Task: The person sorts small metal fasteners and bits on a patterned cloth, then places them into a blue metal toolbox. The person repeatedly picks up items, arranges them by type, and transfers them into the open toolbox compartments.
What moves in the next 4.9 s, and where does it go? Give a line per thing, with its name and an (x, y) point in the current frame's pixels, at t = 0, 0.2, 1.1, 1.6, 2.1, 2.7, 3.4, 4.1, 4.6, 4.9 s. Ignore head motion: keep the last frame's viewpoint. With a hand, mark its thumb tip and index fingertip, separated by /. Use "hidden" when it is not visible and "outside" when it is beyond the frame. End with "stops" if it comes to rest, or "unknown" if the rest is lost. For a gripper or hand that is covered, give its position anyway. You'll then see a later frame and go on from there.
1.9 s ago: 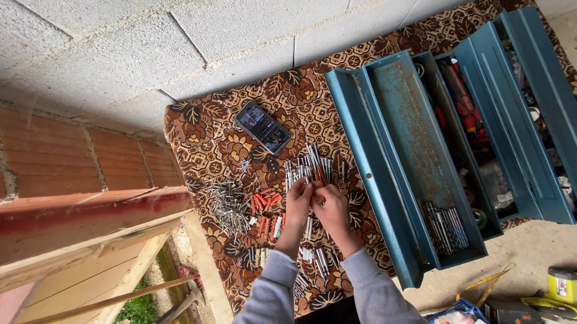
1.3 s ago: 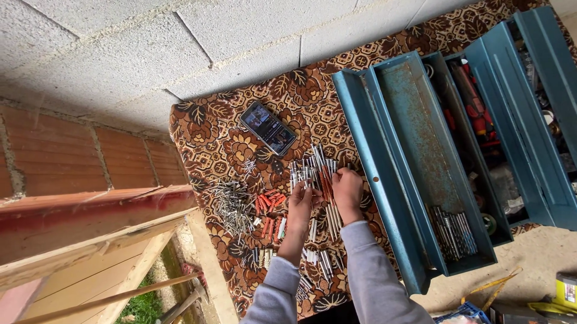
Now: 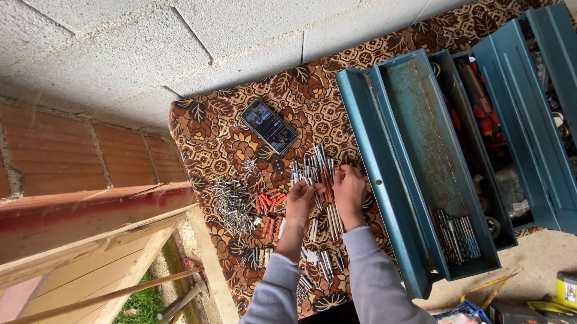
bunch of long silver screws: (309, 183) (309, 184) (310, 182) (307, 186) (303, 191) (295, 198) (351, 273) (423, 278) (427, 279) (423, 275)
long silver screw: hidden hidden hidden hidden hidden hidden (396, 259) (455, 244) hidden hidden
left hand: (312, 188)/(314, 181) (314, 191)/(313, 182) (314, 188)/(314, 178) (313, 191)/(312, 182) (306, 196)/(308, 189) (298, 201)/(304, 197) (357, 272)/(360, 264) (432, 281)/(433, 267) stops
right hand: (335, 173)/(339, 171) (330, 173)/(336, 172) (320, 189)/(321, 187) (332, 182)/(331, 176) (328, 172)/(331, 171) (321, 181)/(321, 180) (400, 262)/(400, 222) (458, 258)/(446, 234) (435, 250)/(431, 226) (441, 252)/(438, 229)

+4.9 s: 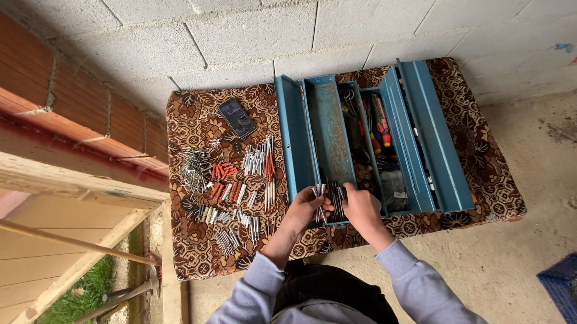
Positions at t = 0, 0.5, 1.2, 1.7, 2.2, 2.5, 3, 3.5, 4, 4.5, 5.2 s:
bunch of long silver screws: (319, 197) (322, 196) (322, 195) (322, 195) (323, 196) (323, 196) (322, 196) (324, 196) (331, 196) (335, 193) (348, 184)
long silver screw: hidden hidden hidden hidden hidden hidden hidden hidden hidden (342, 200) (359, 196)
left hand: (324, 197)/(328, 193) (326, 197)/(330, 192) (325, 197)/(329, 191) (326, 197)/(331, 191) (327, 198)/(332, 193) (326, 198)/(331, 192) (326, 199)/(330, 193) (328, 198)/(332, 192) (335, 198)/(339, 193) (340, 193)/(344, 190) (344, 188)/(345, 173)
right hand: (345, 201)/(346, 187) (347, 203)/(346, 196) (355, 187)/(341, 183) (353, 190)/(347, 187) (350, 189)/(348, 191) (350, 190)/(352, 191) (353, 185)/(353, 186) (351, 188)/(345, 183) (342, 179)/(340, 180) (342, 188)/(338, 181) (362, 183)/(359, 176)

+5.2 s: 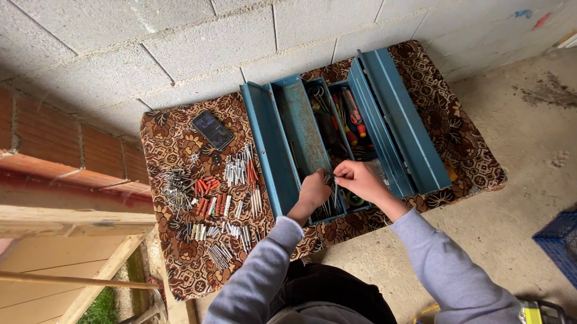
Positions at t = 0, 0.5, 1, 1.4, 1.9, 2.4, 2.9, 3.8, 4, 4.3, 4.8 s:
bunch of long silver screws: (326, 183) (325, 186) (324, 190) (323, 193) (321, 197) hidden hidden (334, 190) stops
left hand: (322, 188)/(323, 172) (317, 189)/(318, 172) (315, 188)/(315, 172) (332, 183)/(330, 182) (326, 179)/(331, 177) (325, 184)/(320, 172) (329, 190)/(323, 186) (303, 187)/(307, 180) (281, 204)/(284, 198) (227, 240)/(232, 234) (221, 252)/(224, 248)
right hand: (337, 181)/(333, 174) (331, 184)/(328, 186) (326, 184)/(326, 188) (326, 176)/(322, 166) (332, 174)/(327, 169) (334, 184)/(331, 186) (334, 185)/(334, 188) (333, 176)/(328, 174) (310, 190)/(301, 187) (261, 220)/(250, 214) (254, 250)/(247, 245)

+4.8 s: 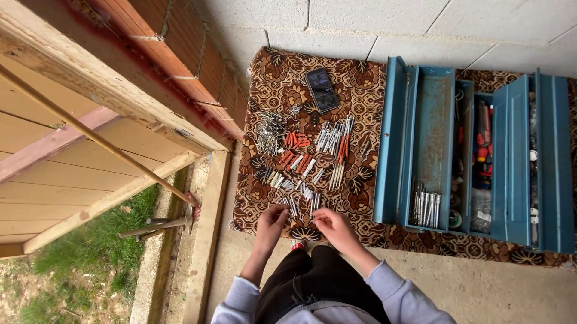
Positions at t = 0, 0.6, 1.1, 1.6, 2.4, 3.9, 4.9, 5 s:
short silver screw: hidden hidden hidden hidden (297, 197) (295, 197) (324, 143) (324, 141)
left hand: (288, 212)/(290, 208) (287, 202)/(290, 199) (288, 208)/(289, 202) (276, 205)/(280, 201) (271, 215)/(279, 200) (277, 208)/(280, 200) (288, 195)/(289, 188) (287, 195)/(288, 188)
right hand: (318, 224)/(312, 216) (335, 202)/(332, 197) (336, 207)/(337, 203) (311, 212)/(310, 208) (299, 214)/(289, 199) (293, 201)/(295, 201) (320, 145)/(323, 145) (321, 143)/(323, 144)

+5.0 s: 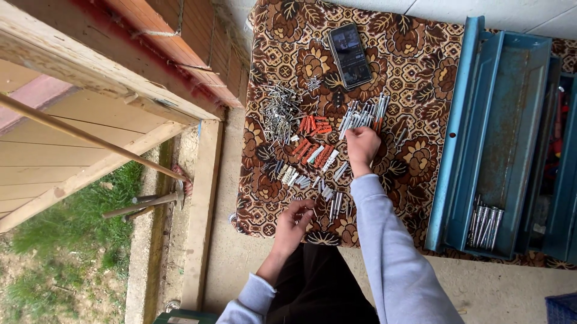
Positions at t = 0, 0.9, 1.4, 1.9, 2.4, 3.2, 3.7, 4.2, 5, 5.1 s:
left hand: (312, 212)/(313, 202) (289, 206)/(293, 203) (293, 213)/(290, 211) (296, 211)/(292, 210) (291, 205)/(293, 200) (294, 209)/(296, 203) (297, 210)/(299, 201) (294, 210)/(294, 203) (294, 207)/(301, 201) (297, 207)/(301, 201)
right hand: (346, 131)/(349, 133) (330, 206)/(328, 202) (308, 218)/(310, 215) (308, 214)/(312, 212) (305, 218)/(304, 216) (303, 220)/(305, 217) (311, 215)/(311, 213) (306, 217)/(310, 214) (297, 220)/(299, 217) (297, 219)/(299, 216)

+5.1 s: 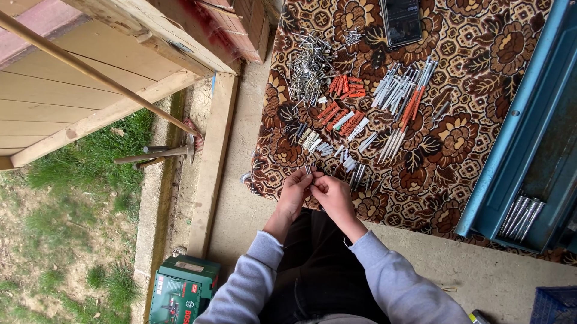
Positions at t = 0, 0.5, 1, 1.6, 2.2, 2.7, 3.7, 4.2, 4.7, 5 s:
small bunch of short silver screws: (307, 170) (297, 170) (296, 172) (300, 170) (288, 171) (294, 173) (282, 174) (282, 171) hidden hidden
bunch of thin steel screws: (315, 173) (315, 173) (315, 173) (315, 173) (315, 173) (315, 173) (304, 182) (295, 189) (367, 234) (477, 308)
left hand: (312, 175)/(317, 168) (301, 173)/(305, 170) (303, 176)/(304, 171) (304, 171)/(309, 169) (296, 176)/(296, 169) (302, 178)/(303, 172) (288, 178)/(290, 173) (281, 167)/(304, 174) (337, 183)/(349, 184) (403, 219)/(411, 209)
right hand: (311, 187)/(313, 184) (321, 188)/(323, 185) (318, 191)/(321, 188) (306, 192)/(308, 191) (310, 186)/(318, 181) (315, 182)/(311, 176) (309, 196)/(297, 157) (301, 203)/(295, 162) (339, 227)/(342, 183) (398, 264)/(418, 220)

